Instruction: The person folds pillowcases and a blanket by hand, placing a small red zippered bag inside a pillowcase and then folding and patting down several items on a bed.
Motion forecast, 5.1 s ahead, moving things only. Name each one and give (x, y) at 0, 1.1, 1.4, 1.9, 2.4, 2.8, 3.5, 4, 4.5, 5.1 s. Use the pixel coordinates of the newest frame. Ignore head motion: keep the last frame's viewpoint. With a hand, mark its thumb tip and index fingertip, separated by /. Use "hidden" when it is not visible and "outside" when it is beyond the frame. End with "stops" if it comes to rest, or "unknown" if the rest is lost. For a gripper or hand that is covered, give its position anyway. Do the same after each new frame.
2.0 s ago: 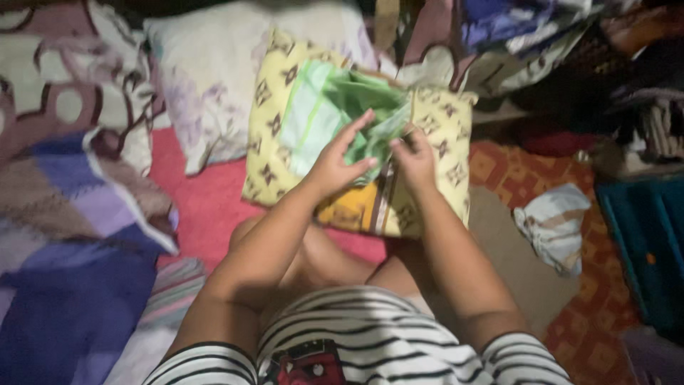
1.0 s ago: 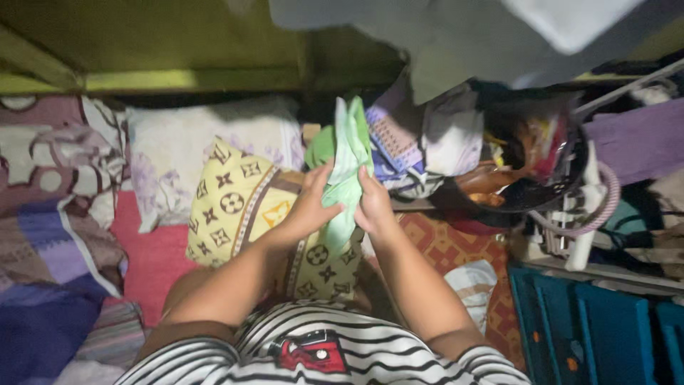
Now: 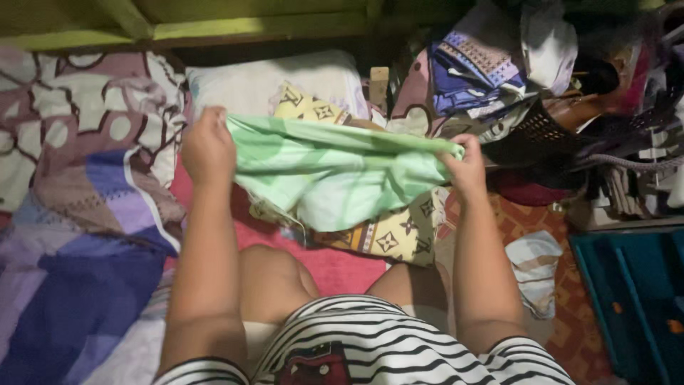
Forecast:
green checked pillowcase: (337, 171) (347, 156) (364, 159) (373, 168) (358, 174) (338, 189) (372, 196) (411, 236) (437, 254) (410, 251)
left hand: (221, 117)/(221, 111) (243, 175)/(241, 164) (283, 189)/(277, 197) (299, 217)/(297, 215) (270, 207)/(279, 197) (207, 196)/(204, 186) (314, 237)/(336, 224) (339, 266)/(367, 247) (350, 228)/(368, 218) (353, 174)/(373, 167)
right hand: (444, 148)/(449, 136) (373, 200)/(373, 186) (292, 225)/(298, 214) (309, 244)/(309, 236) (344, 225)/(347, 209) (413, 208)/(402, 189) (398, 249)/(389, 225) (506, 202)/(497, 183) (509, 239)/(484, 210) (456, 292)/(434, 262)

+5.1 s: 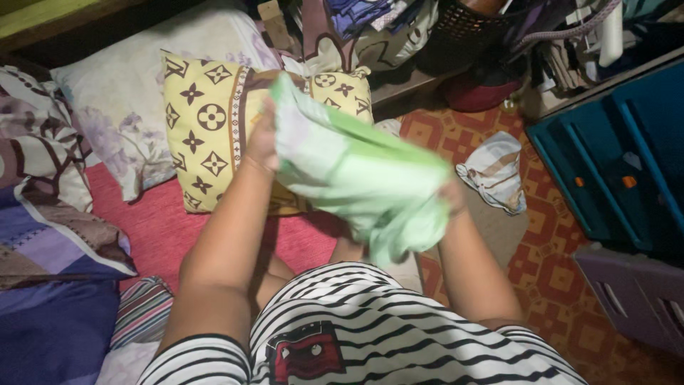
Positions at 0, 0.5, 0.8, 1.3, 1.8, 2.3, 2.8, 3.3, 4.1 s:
green checked pillowcase: (363, 171) (390, 191) (327, 179) (371, 190) (375, 194) (194, 273) (233, 255) (300, 228) (299, 238)
yellow monogram pillow: (251, 128) (251, 128) (251, 128) (251, 128) (251, 128) (251, 128) (251, 128) (251, 128) (208, 191)
left hand: (281, 107)/(302, 96) (313, 170)/(324, 157) (241, 124)/(266, 111) (317, 195)/(323, 189) (325, 187)/(336, 185) (134, 253)/(135, 241) (69, 283)/(112, 263) (216, 301)/(223, 253) (238, 278)/(205, 266)
right hand: (416, 196)/(391, 176) (457, 145)/(434, 129) (388, 211)/(379, 205) (445, 153)/(431, 144) (416, 192)/(405, 177) (297, 260)/(289, 259) (316, 212)/(301, 215) (375, 172)/(353, 166) (345, 187)/(329, 186)

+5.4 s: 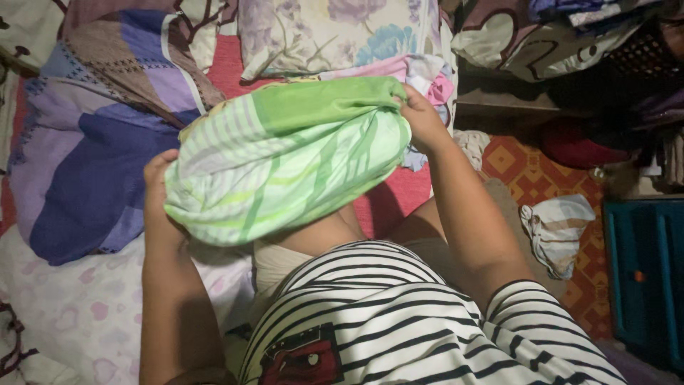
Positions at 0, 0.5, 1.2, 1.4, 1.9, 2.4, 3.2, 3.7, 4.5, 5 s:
green checked pillowcase: (289, 158) (298, 189) (319, 197) (327, 162) (352, 72) (352, 99) (352, 73) (341, 81) (336, 76) (349, 89)
yellow monogram pillow: (219, 112) (255, 111) (285, 81) (317, 56) (349, 168) (345, 181) (343, 183) (356, 198) stops
left hand: (182, 170)/(185, 157) (218, 192)/(234, 180) (226, 127)/(236, 118) (220, 61)/(237, 49) (307, 100)/(295, 85) (285, 109)/(281, 97) (329, 63)/(321, 34) (401, 144)/(403, 139) (388, 166)/(381, 164) (356, 90)/(347, 84)
right hand: (390, 103)/(380, 91) (350, 136)/(338, 130) (379, 104)/(379, 96) (421, 53)/(422, 39) (411, 105)/(415, 98) (400, 157)/(404, 150) (378, 103)/(380, 88) (388, 106)/(412, 72) (378, 118)/(389, 88) (383, 132)/(393, 126)

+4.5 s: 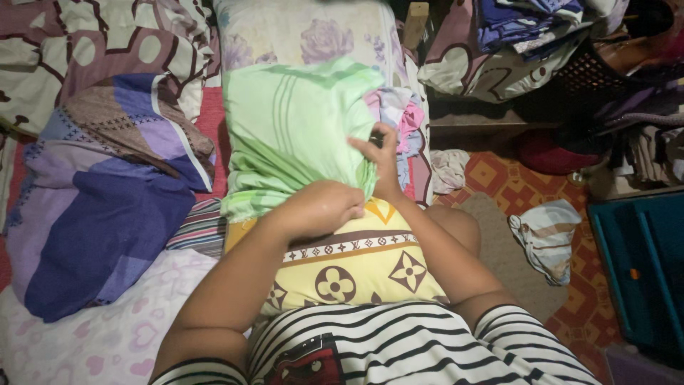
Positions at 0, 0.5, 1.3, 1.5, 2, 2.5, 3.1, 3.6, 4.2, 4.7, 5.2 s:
green checked pillowcase: (301, 134) (316, 142) (324, 145) (317, 145) (310, 105) (329, 120) (328, 134) (322, 145) (324, 100) (339, 71) (338, 73)
yellow monogram pillow: (337, 246) (337, 239) (335, 235) (338, 238) (346, 217) (352, 199) (340, 226) (334, 233) (325, 164) outside outside
left hand: (360, 212)/(353, 210) (322, 143)/(314, 138) (321, 131)/(318, 119) (345, 120)/(342, 85) (289, 14)/(268, 34) (342, 157)/(342, 145) (320, 195)/(325, 182) (232, 213)/(229, 205) (266, 140)/(267, 130) outside outside
right hand: (347, 164)/(354, 136) (354, 177)/(362, 170) (365, 172)/(364, 160) (358, 172)/(356, 158) (387, 168)/(397, 152) (407, 159)/(414, 146) (364, 204)/(360, 189) (407, 194)/(415, 184) (421, 100)/(429, 90) outside outside

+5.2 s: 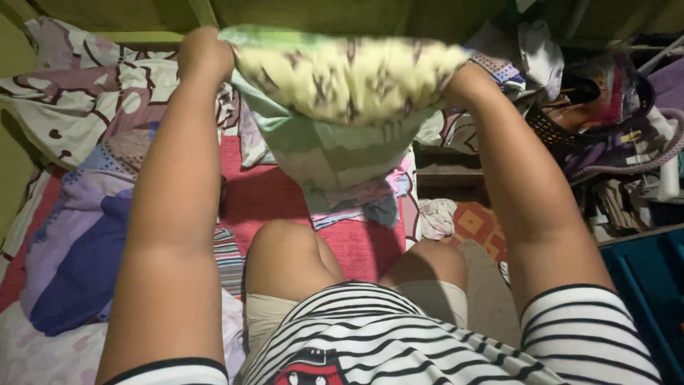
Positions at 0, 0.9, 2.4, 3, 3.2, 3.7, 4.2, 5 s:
green checked pillowcase: (337, 144) (325, 149) hidden (280, 172) (278, 154) (312, 93) (321, 108) (321, 108)
yellow monogram pillow: (344, 77) (389, 93) hidden hidden hidden hidden hidden hidden
purple patchwork zippered pillow: (83, 235) (83, 235) (83, 235) (83, 235) (83, 235) (83, 235) (117, 224) (282, 160)
left hand: (225, 34)/(219, 36) (321, 135)/(325, 117) unknown
right hand: (445, 46)/(458, 38) (347, 156)/(338, 133) (451, 175)/(453, 179) (333, 211)/(338, 205) (341, 188)/(339, 178) (390, 121)/(406, 103) (347, 209)/(347, 194) (363, 190)/(385, 158)

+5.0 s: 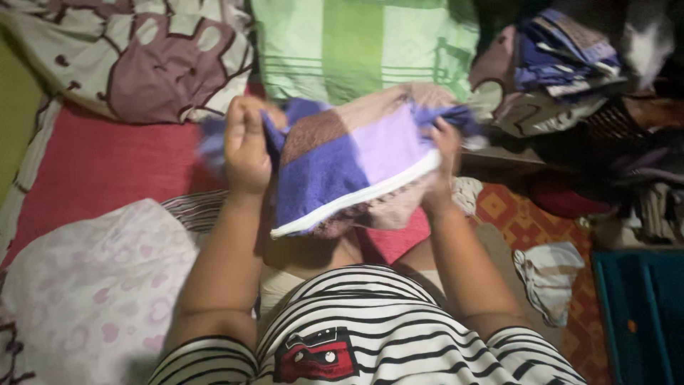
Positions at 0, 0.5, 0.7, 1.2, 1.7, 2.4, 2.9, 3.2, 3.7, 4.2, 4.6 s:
purple patchwork zippered pillow: (347, 160) (437, 171) (415, 198) (397, 208) (402, 221) (413, 238) (424, 242) (408, 241) (389, 236) (381, 233) (381, 231)
left hand: (246, 106)/(260, 114) (326, 85)/(326, 84) (350, 163)/(352, 143) (395, 231)/(393, 225) (423, 277)/(424, 263) (414, 259)/(419, 245) (312, 195)/(313, 191) (273, 193)/(268, 183) (353, 284)/(363, 275) (362, 325)/(366, 319) (358, 324)/(362, 319)
right hand: (403, 170)/(434, 136) (421, 208)/(434, 183) (359, 227)/(353, 210) (394, 274)/(386, 259) (422, 293)/(419, 283) (408, 277)/(420, 267) (556, 260)/(552, 261) (479, 243)/(484, 235) (397, 262)/(394, 257) (395, 293)/(396, 272) (408, 236)/(408, 226)

